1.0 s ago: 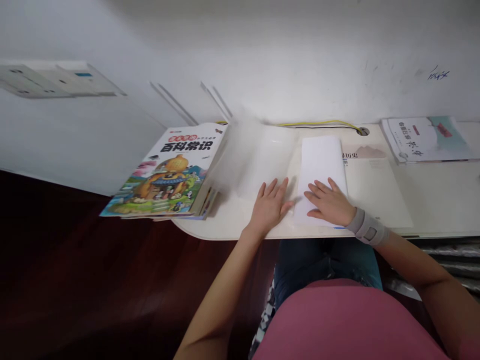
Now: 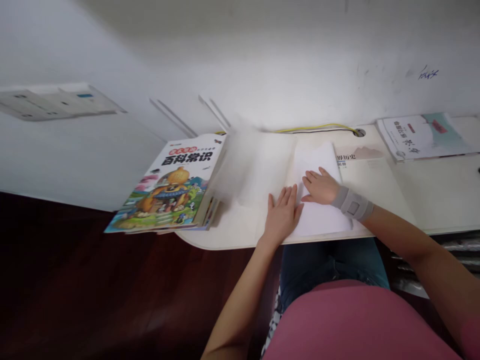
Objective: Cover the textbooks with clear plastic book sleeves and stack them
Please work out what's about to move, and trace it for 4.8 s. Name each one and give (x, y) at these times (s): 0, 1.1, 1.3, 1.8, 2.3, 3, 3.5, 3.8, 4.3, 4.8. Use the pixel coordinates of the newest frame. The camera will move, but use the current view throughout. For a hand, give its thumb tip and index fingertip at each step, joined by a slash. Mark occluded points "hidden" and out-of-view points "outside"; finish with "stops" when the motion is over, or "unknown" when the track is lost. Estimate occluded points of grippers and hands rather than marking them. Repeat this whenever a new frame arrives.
left hand: (300, 205)/(295, 186) (284, 163)/(286, 160) (288, 168)/(291, 165) (290, 169)/(292, 167) (290, 213)/(291, 196) (310, 216)/(312, 202) (306, 223)/(305, 210) (297, 221)/(303, 209) (293, 206)/(299, 192) (297, 209)/(305, 197)
right hand: (300, 197)/(303, 178) (304, 194)/(303, 172) (304, 195)/(301, 175) (304, 196)/(299, 178) (304, 190)/(301, 175) (305, 181)/(302, 168) (353, 171)/(352, 160) (348, 171)/(345, 159) (296, 183)/(293, 168) (287, 181)/(283, 163)

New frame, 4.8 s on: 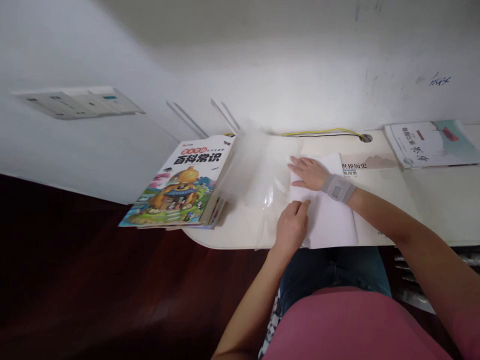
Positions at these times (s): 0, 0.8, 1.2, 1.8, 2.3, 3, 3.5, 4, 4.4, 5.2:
left hand: (300, 213)/(308, 201) (297, 235)/(303, 217) (312, 231)/(307, 215) (326, 224)/(323, 203) (336, 218)/(318, 197) (347, 227)/(328, 201) (335, 227)/(317, 203) (337, 219)/(322, 198) (314, 211)/(310, 195) (259, 192)/(258, 200)
right hand: (292, 184)/(289, 166) (336, 213)/(336, 185) (340, 210)/(339, 182) (338, 215)/(336, 188) (341, 207)/(339, 182) (339, 208)/(338, 183) (338, 210)/(337, 185) (337, 212)/(334, 189) (337, 211)/(335, 189) (332, 242)/(324, 217)

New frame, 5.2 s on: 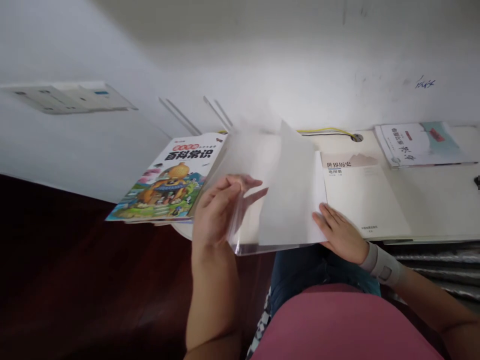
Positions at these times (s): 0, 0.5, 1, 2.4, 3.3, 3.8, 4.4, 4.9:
pink world history textbook: (327, 195) (377, 184) (361, 196) (331, 187) (334, 196) stops
clear plastic book sleeve: (315, 197) (377, 182) (364, 194) (332, 184) (335, 194) stops
left hand: (242, 184)/(242, 192) (347, 154)/(342, 140) (339, 165)/(331, 157) (312, 162)/(310, 150) (332, 176)/(327, 165) (295, 163)/(290, 155) (294, 164)/(298, 156) (336, 175)/(328, 166)
right hand: (321, 238)/(313, 213) (374, 222)/(372, 216) (405, 205)/(401, 196) (364, 157)/(358, 155) (345, 177)/(341, 166) (362, 155)/(363, 151) (364, 158)/(361, 152) (365, 157)/(359, 152)

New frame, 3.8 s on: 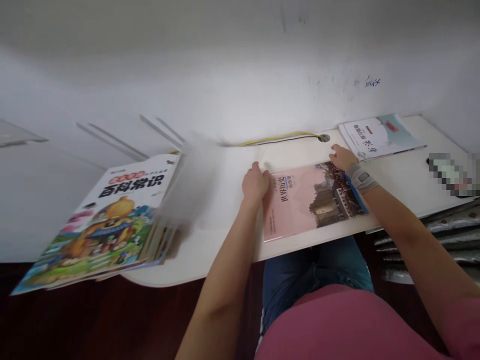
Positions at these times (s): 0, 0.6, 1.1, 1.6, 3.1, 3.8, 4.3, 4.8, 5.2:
left hand: (265, 172)/(259, 165) (265, 173)/(268, 164) (310, 177)/(301, 170) (295, 178)/(292, 171) (263, 169)/(260, 159) (257, 171)/(255, 177) (267, 175)/(262, 175) (309, 180)/(304, 169) (281, 176)/(276, 175)
right hand: (331, 154)/(333, 149) (334, 156)/(330, 150) (334, 155)/(329, 151) (315, 173)/(312, 167) (319, 167)/(317, 161) (338, 154)/(340, 154) (333, 161)/(336, 163) (313, 172)/(309, 166) (335, 175)/(335, 163)

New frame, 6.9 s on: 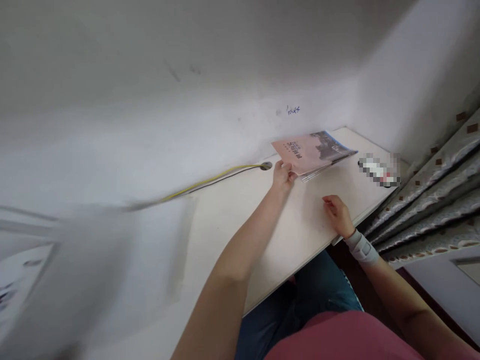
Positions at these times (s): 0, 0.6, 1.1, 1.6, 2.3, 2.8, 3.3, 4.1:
clear plastic book sleeve: (113, 275) (113, 275) (113, 275) (133, 270) (130, 280) (125, 280) (153, 249) (251, 240)
right hand: (325, 204)/(322, 201) (324, 204)/(320, 208) (326, 204)/(323, 208) (308, 219)/(305, 214) (276, 249)/(272, 241) (258, 269)/(249, 257) (279, 207)/(272, 195) (320, 238)/(315, 233)

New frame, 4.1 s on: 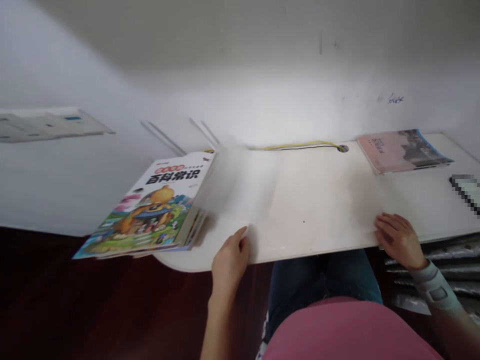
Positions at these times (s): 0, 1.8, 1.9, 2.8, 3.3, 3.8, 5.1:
clear plastic book sleeve: (315, 203) (306, 205) stops
children's encyclopedia with cartoon front and white back: (152, 204) hidden (83, 141) (302, 206) (281, 208) (280, 208) (285, 203)
right hand: (377, 231)/(373, 224) (362, 217)/(362, 207) (362, 217)/(362, 207) (363, 217)/(362, 206) (364, 218)/(363, 207) (308, 246)/(305, 227) (356, 221)/(353, 210)

